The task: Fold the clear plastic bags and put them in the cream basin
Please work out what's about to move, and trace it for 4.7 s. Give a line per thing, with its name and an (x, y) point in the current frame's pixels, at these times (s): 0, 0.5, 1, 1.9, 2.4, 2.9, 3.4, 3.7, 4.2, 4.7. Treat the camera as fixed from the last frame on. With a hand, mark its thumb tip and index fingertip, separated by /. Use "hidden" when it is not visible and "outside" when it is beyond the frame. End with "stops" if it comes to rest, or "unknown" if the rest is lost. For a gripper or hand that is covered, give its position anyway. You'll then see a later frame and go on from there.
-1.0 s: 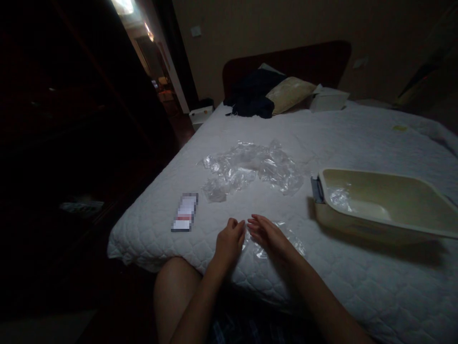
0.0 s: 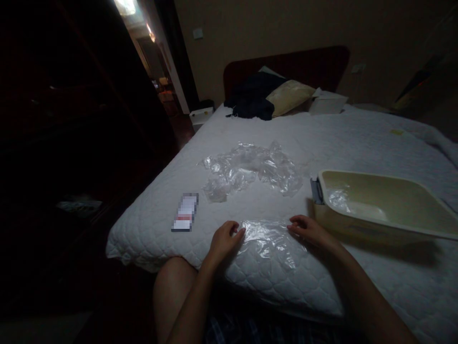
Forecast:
left hand: (242, 229)/(241, 228) (246, 232)/(242, 224) (244, 227)/(240, 222) (246, 235)/(242, 225) (243, 232)/(242, 221) (237, 231)/(242, 228) (235, 230)/(241, 227) (239, 231)/(244, 226) (242, 226)/(252, 231) (233, 224)/(242, 229)
right hand: (289, 226)/(291, 223) (282, 227)/(286, 227) (282, 227)/(283, 223) (282, 227)/(284, 229) (283, 226)/(285, 226) (290, 230)/(287, 231) (295, 237)/(286, 240) (295, 239)/(288, 241) (270, 225)/(265, 224) (299, 228)/(295, 224)

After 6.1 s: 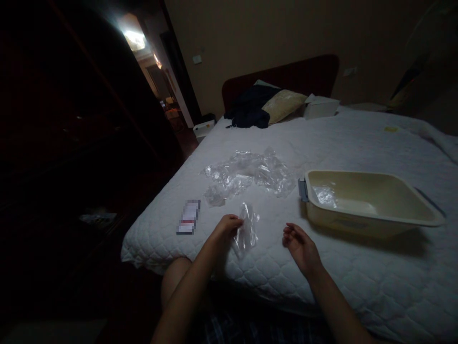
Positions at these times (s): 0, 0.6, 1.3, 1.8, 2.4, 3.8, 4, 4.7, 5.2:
clear plastic bag: (245, 229) (243, 228) (244, 230) (245, 225) (245, 220) (247, 221) (247, 221) (245, 219) (252, 231)
left hand: (247, 221)/(241, 224) (229, 237)/(233, 229) (237, 236)/(242, 229) (238, 231)/(240, 231) (239, 223)/(237, 219) (239, 223)/(242, 220) (234, 227)/(238, 222) (239, 231)/(244, 223) (245, 231)/(245, 230)
right hand: (294, 228)/(291, 225) (265, 236)/(259, 231) (257, 233)/(248, 229) (254, 230)/(255, 233) (252, 220)/(255, 210) (257, 218)/(255, 217) (263, 222)/(258, 218) (256, 227)/(251, 223) (259, 224)/(255, 225)

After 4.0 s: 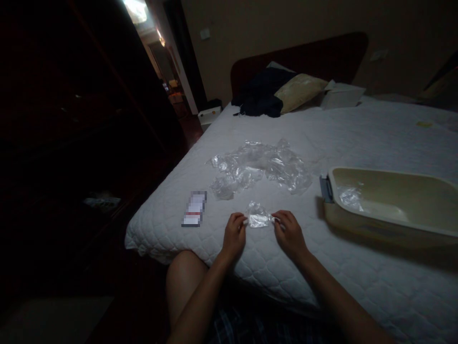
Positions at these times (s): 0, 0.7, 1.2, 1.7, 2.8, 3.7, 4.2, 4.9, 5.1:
clear plastic bag: (258, 218) (256, 216) (265, 230) (259, 231) (403, 181) (363, 186) (352, 195) (342, 197) (340, 198)
left hand: (244, 224)/(249, 219) (248, 228)/(254, 220) (257, 229)/(257, 228) (249, 224)/(248, 224) stops
right hand: (276, 221)/(271, 216) (268, 225)/(262, 220) (274, 224)/(269, 224) (270, 223)/(265, 222) (419, 179)/(411, 179) (372, 182)/(372, 182) (354, 194)/(355, 189) (346, 202)/(332, 194) (340, 204)/(327, 198)

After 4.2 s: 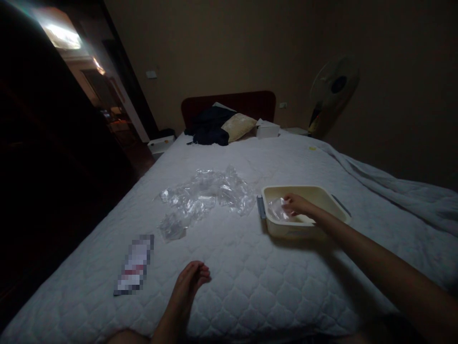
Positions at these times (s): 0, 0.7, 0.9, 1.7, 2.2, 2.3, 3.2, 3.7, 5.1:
clear plastic bag: hidden hidden hidden (241, 199) (241, 199) (237, 196) (221, 234) (218, 257) (216, 279)
clear plastic bag: hidden hidden hidden hidden hidden hidden (221, 209) (214, 230) (216, 230)
left hand: (201, 263)/(202, 265) (201, 263)/(203, 266) (201, 263)/(203, 266) (200, 263)/(203, 267) (200, 263)/(204, 267) (199, 262)/(204, 267) (200, 255)/(207, 257) (205, 246)/(211, 244) (200, 272)/(203, 269)
right hand: (281, 207)/(282, 202) (278, 215)/(269, 210) (275, 218)/(267, 214) (266, 188)/(260, 185) (236, 204)/(238, 196) (241, 204)/(242, 197) (222, 227)/(224, 225) (229, 246)/(226, 240) (233, 237)/(229, 230)

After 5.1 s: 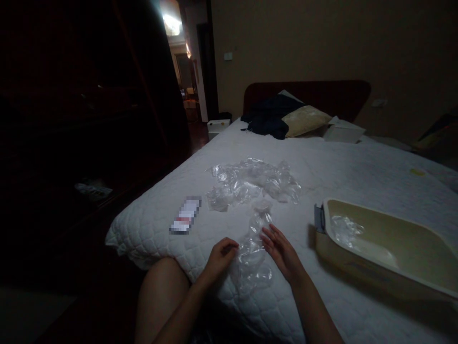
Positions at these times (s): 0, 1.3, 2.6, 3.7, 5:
clear plastic bag: (253, 263) (239, 240) (248, 245) (257, 256) (254, 260)
clear plastic bag: (261, 219) (263, 212) (300, 195) stops
left hand: (236, 248)/(239, 247) (230, 238)/(231, 236) (244, 240)/(246, 245) (248, 245)/(247, 240) (235, 238)/(240, 241)
right hand: (276, 234)/(272, 225) (269, 216)/(265, 212) (258, 246)/(261, 233) (267, 241)/(265, 241) (285, 235)/(275, 235)

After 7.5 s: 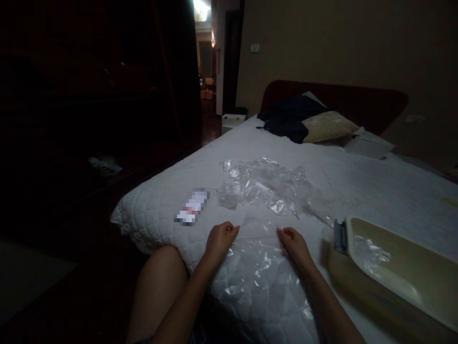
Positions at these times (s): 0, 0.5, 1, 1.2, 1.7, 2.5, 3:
clear plastic bag: (262, 270) (262, 271) (260, 273) (258, 270) (245, 273) (257, 263) (261, 264)
left hand: (239, 227)/(235, 234) (238, 230)/(230, 235) (236, 238)/(229, 238) (227, 235)/(224, 237) (220, 246)/(218, 250) (218, 243)/(214, 242) (215, 237)/(213, 242)
right hand: (279, 229)/(281, 235) (282, 226)/(283, 237) (278, 234)/(284, 234) (287, 230)/(286, 233) (259, 230)/(257, 230) (220, 261)/(218, 257) (218, 258)/(216, 255)

